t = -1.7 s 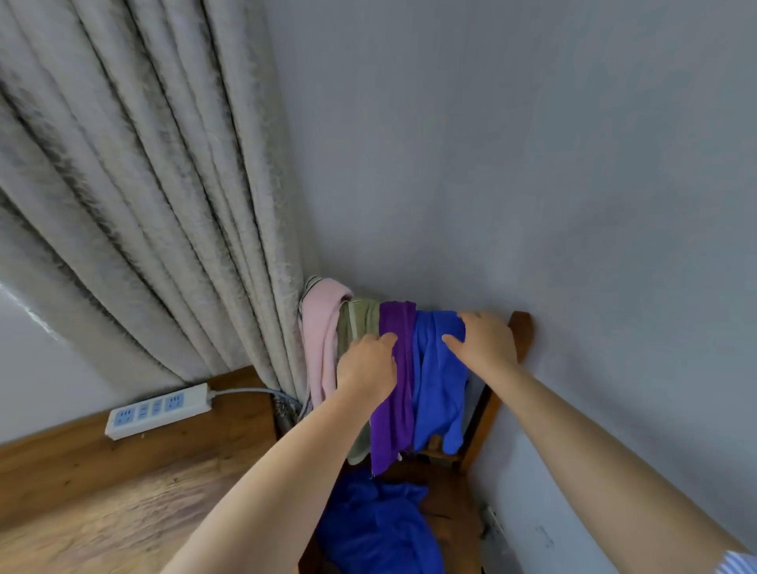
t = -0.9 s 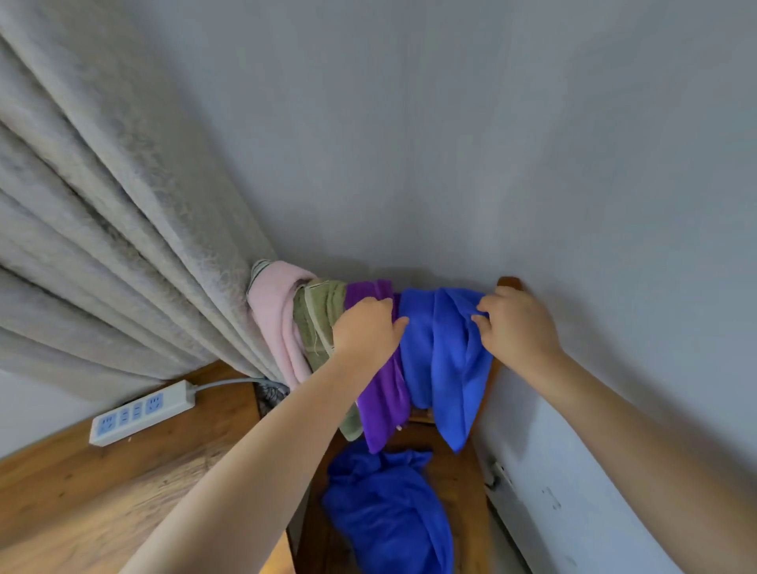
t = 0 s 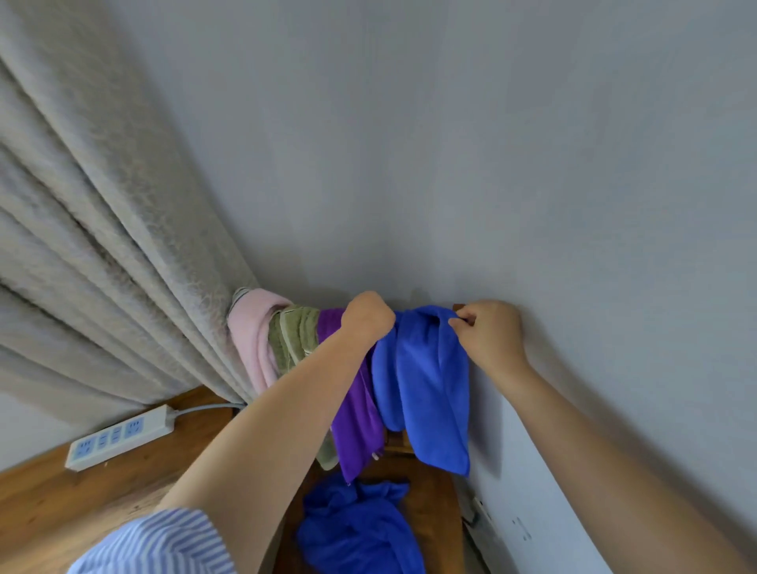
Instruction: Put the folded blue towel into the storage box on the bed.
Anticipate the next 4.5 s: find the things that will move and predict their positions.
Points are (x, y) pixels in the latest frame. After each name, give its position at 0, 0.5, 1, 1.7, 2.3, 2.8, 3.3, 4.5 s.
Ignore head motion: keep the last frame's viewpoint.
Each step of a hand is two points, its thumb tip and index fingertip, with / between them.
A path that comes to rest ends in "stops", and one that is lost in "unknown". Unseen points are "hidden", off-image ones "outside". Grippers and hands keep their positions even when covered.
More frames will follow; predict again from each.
blue towel: (423, 379) (382, 314) outside outside outside outside outside outside
left hand: (370, 316)/(380, 326) (301, 241)/(314, 248) outside unknown
right hand: (457, 317)/(473, 337) (441, 236)/(438, 232) outside outside outside outside outside outside

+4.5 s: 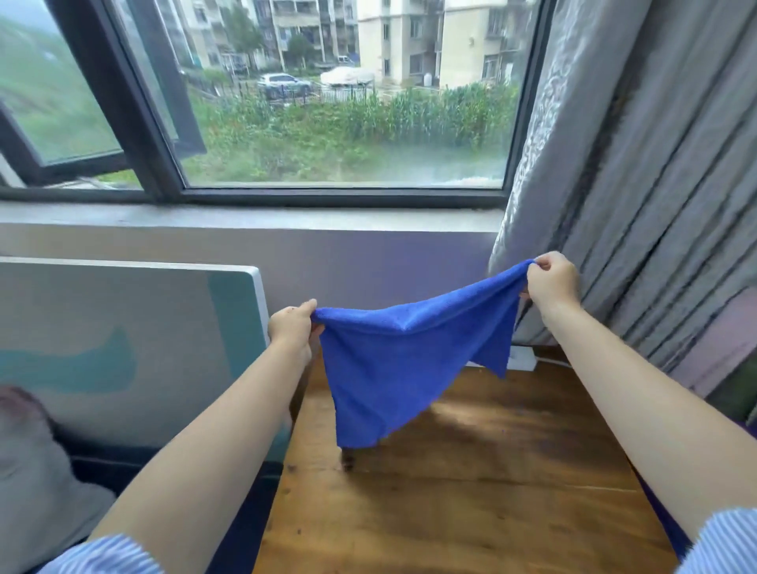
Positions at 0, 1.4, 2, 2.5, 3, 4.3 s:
blue towel: (408, 349) (399, 360) (409, 518) (418, 559) (421, 548) (415, 533)
left hand: (311, 301)/(308, 311) (284, 367)/(289, 368) outside (331, 509)/(331, 517) (341, 463)/(345, 456) (327, 425)/(325, 430)
right hand: (538, 274)/(522, 273) (504, 335)/(496, 347) outside (497, 511)/(495, 521) (475, 446)/(469, 445) (473, 419)/(476, 422)

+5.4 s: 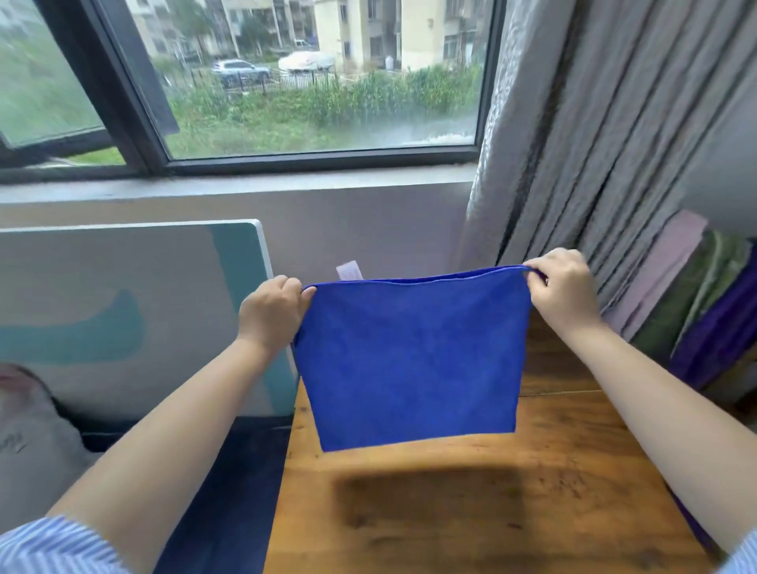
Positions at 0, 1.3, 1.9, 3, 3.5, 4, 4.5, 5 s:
blue towel: (416, 357) (412, 275) (417, 406) (417, 430) (416, 428) (415, 422) stops
left hand: (309, 290)/(287, 322) (294, 242)/(298, 244) (320, 473)/(323, 477) (339, 422)/(332, 421) (331, 395)/(333, 392) (332, 379)/(334, 383) (333, 382)/(319, 383) (382, 390)/(372, 382)
right hand: (532, 278)/(525, 282) (526, 236)/(515, 234) (521, 460)/(526, 473) (491, 406)/(494, 407) (479, 376)/(478, 380) (471, 364)/(470, 370) (476, 372)/(480, 370) (407, 390)/(408, 383)

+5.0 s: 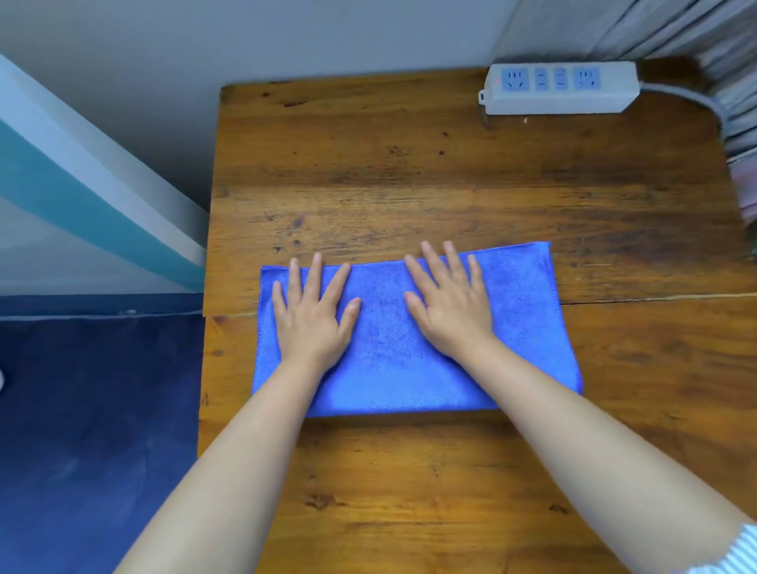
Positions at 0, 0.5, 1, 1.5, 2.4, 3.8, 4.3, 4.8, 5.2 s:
blue towel: (412, 335) (412, 332) (413, 336) (413, 340) (504, 334) (482, 366) (466, 357) (484, 360) (484, 374)
left hand: (359, 300)/(342, 265) (356, 336)/(328, 301) (354, 392)/(323, 347) (376, 366)/(356, 324) (566, 219)/(576, 195) (363, 347)/(370, 340) (448, 386)/(415, 348) (399, 341)/(372, 318) (405, 364)/(395, 365)
right hand: (406, 296)/(407, 267) (470, 330)/(488, 289) (462, 392)/(470, 363) (544, 388)/(589, 359) (661, 297)/(640, 293) (515, 472)/(491, 446) (509, 376)/(509, 334) (498, 290)/(500, 270) (464, 286)/(466, 284)

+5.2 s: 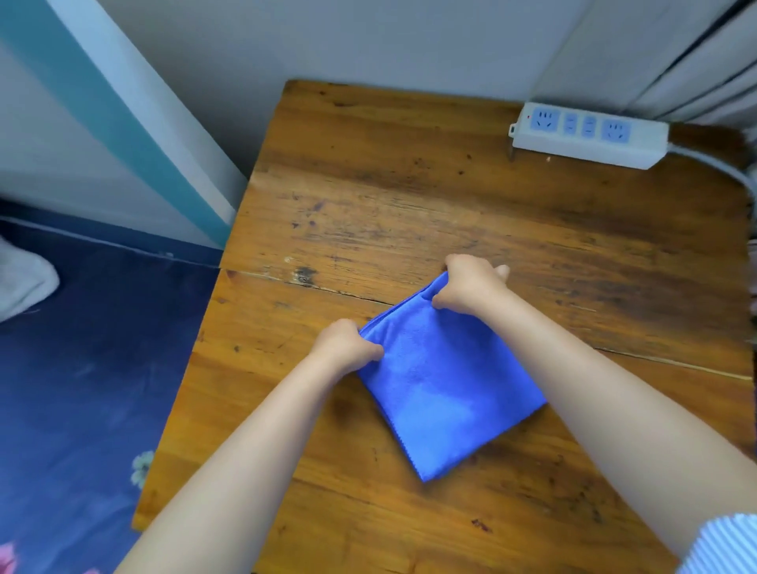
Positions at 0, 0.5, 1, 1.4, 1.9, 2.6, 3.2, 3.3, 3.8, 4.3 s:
blue towel: (444, 379) (232, 439) hidden hidden hidden hidden outside outside outside outside
left hand: (375, 351)/(366, 350) (152, 465)/(141, 473) unknown
right hand: (447, 294)/(447, 293) (276, 378)/(254, 366) unknown

